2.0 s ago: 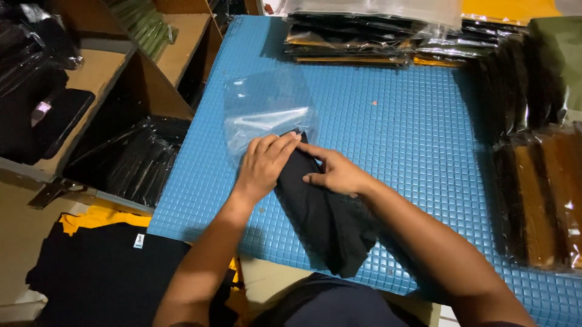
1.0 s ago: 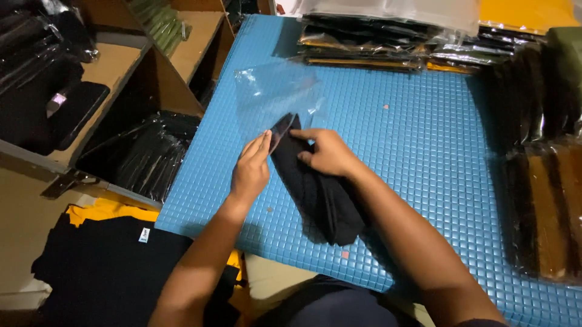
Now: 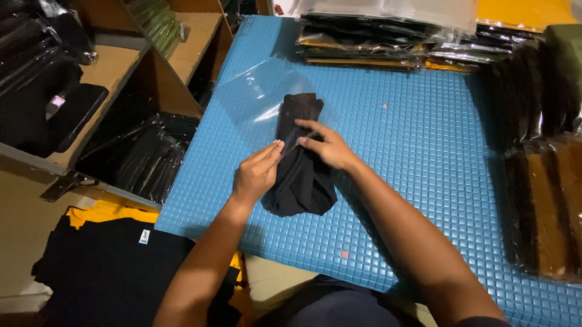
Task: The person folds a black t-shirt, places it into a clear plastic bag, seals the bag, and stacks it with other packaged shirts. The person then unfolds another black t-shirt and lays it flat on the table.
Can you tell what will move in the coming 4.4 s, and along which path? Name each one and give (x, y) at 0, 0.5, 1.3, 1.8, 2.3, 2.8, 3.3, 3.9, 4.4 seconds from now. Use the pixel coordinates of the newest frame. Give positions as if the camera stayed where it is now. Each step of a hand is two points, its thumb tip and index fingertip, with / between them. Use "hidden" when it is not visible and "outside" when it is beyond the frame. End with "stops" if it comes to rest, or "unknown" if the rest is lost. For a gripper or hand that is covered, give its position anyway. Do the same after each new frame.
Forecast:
folded black t-shirt: (300, 159) (295, 154) (342, 189) (337, 160) (334, 150) (330, 148) (323, 135) (321, 135) (323, 129)
clear plastic bag: (273, 109) (266, 110) (315, 120) (311, 119) (312, 119) (312, 119) (312, 121) stops
left hand: (275, 153)/(283, 144) (269, 154)/(279, 144) (321, 171)/(329, 165) (314, 171)/(321, 162) (312, 169)/(319, 159) stops
right hand: (298, 140)/(294, 120) (293, 139)/(285, 126) (341, 175)/(343, 162) (333, 149)/(331, 125) (340, 149)/(321, 120) (331, 160)/(331, 134) (332, 141)/(328, 108) (340, 128)/(342, 131) (332, 147)/(351, 136)

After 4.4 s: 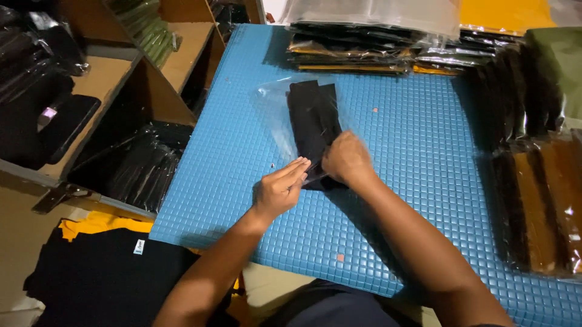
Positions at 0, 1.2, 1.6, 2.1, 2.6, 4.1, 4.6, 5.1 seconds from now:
folded black t-shirt: (316, 134) (323, 136) (324, 136) (326, 135) (328, 134) (332, 139) (327, 137) (325, 136)
clear plastic bag: (306, 129) (319, 136) (320, 136) (323, 136) (324, 136) (326, 139) stops
left hand: (305, 173)/(310, 165) (309, 180)/(311, 176) (304, 178)/(311, 170) (315, 198)/(313, 174) (300, 181)/(301, 183) (280, 166)/(278, 163) (295, 139)/(297, 146) (286, 140)/(283, 150)
right hand: (327, 151)/(344, 141) (347, 179)/(347, 174) (347, 174)/(347, 164) (346, 172)/(343, 152) (346, 169)/(343, 158) (311, 193)/(316, 145) (332, 153)/(323, 130) (324, 139)/(319, 121)

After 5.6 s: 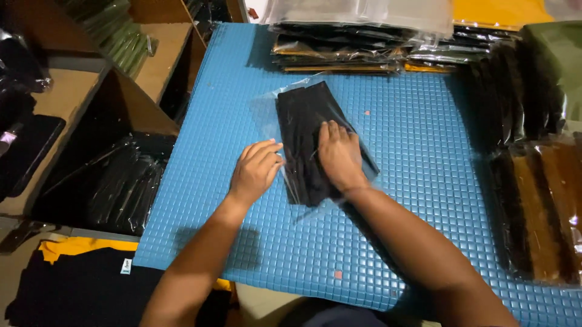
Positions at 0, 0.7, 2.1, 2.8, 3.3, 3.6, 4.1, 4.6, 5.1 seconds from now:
left hand: (283, 162)/(279, 162) (286, 163)/(280, 164) (276, 155)/(269, 148) (277, 156)/(273, 149) (275, 159)/(271, 151) (275, 160)/(270, 149) (273, 162)/(268, 152) (290, 189)/(282, 175) (291, 189)/(282, 174)
right hand: (325, 140)/(325, 123) (330, 125)/(332, 127) (295, 131)/(290, 108) (286, 142)/(268, 110) (284, 144)/(262, 114) (286, 154)/(278, 133) (331, 202)/(303, 167) (327, 194)/(308, 164) (343, 183)/(333, 145)

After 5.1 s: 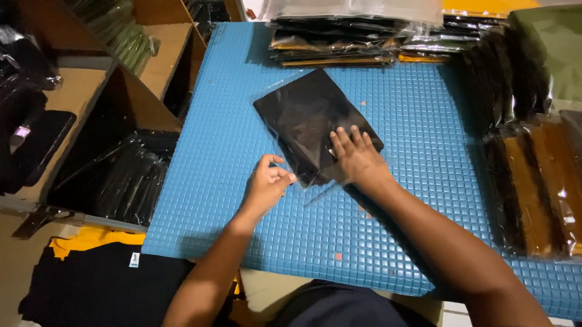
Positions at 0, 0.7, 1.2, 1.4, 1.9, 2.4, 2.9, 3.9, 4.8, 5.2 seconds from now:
folded black t-shirt: (317, 126) (316, 128) (316, 128) (318, 129) (318, 129) (313, 126) (308, 122) (310, 137) (310, 145) (313, 153)
clear plastic bag: (319, 133) (317, 133) (317, 130) (319, 133) (319, 133) (315, 131) (313, 131) (314, 148) (314, 156) (317, 165)
left hand: (292, 176)/(283, 163) (293, 169)/(288, 159) (304, 177)/(296, 156) (324, 225)/(307, 169) (314, 195)/(315, 167) (315, 195)/(316, 169) (315, 195)/(315, 168) (292, 168)/(284, 144) (314, 171)/(293, 136) (304, 123)/(299, 101)
right hand: (342, 171)/(331, 134) (320, 197)/(293, 166) (311, 198)/(312, 150) (315, 188)/(303, 163) (314, 181)/(305, 146) (308, 166)/(296, 136) (297, 160)/(291, 131) (318, 201)/(320, 165) (330, 201)/(332, 152) (306, 123)/(300, 103)

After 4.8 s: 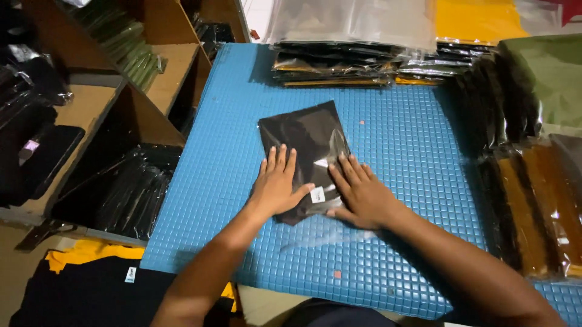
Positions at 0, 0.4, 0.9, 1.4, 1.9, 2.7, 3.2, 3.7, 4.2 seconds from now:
folded black t-shirt: (309, 161) (312, 168) (312, 170) (308, 166) (309, 167) (310, 167) (296, 169) (319, 177) (328, 165)
clear plastic bag: (313, 172) (315, 180) (315, 182) (311, 178) (312, 178) (313, 179) (298, 181) (324, 188) (340, 171)
left hand: (313, 187)/(293, 152) (303, 140)/(299, 119) (294, 142)/(270, 123) (306, 179)/(294, 152) (294, 214)/(278, 179) (272, 175)/(257, 172) (283, 144)/(279, 143) (322, 148)/(316, 147) (310, 153)/(298, 155)
right hand: (328, 216)/(330, 168) (306, 140)/(300, 121) (319, 144)/(328, 114) (308, 181)/(306, 152) (339, 218)/(337, 157) (347, 188)/(356, 181) (304, 183)/(311, 157) (352, 162)/(355, 155) (352, 156)/(362, 130)

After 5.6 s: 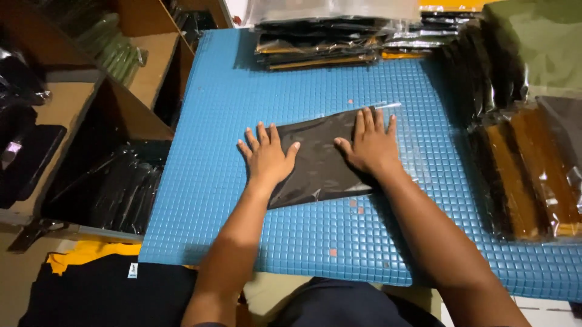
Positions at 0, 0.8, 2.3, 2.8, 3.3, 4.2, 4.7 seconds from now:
folded black t-shirt: (323, 158) (326, 161) (325, 156) (327, 156) (315, 143) (323, 172) (323, 172)
clear plastic bag: (338, 156) (341, 159) (340, 154) (341, 154) (327, 141) (338, 172) (338, 171)
left hand: (297, 146)/(271, 128) (301, 165)/(272, 139) (313, 208)/(301, 166) (296, 203)/(301, 186) (262, 171)/(265, 167) (259, 130)/(257, 135) (315, 163)/(303, 137)
right hand: (336, 143)/(359, 114) (339, 169)/(359, 131) (321, 198)/(319, 147) (333, 200)/(318, 166) (386, 160)/(372, 154) (391, 131)/(392, 136) (312, 190)/(319, 148)

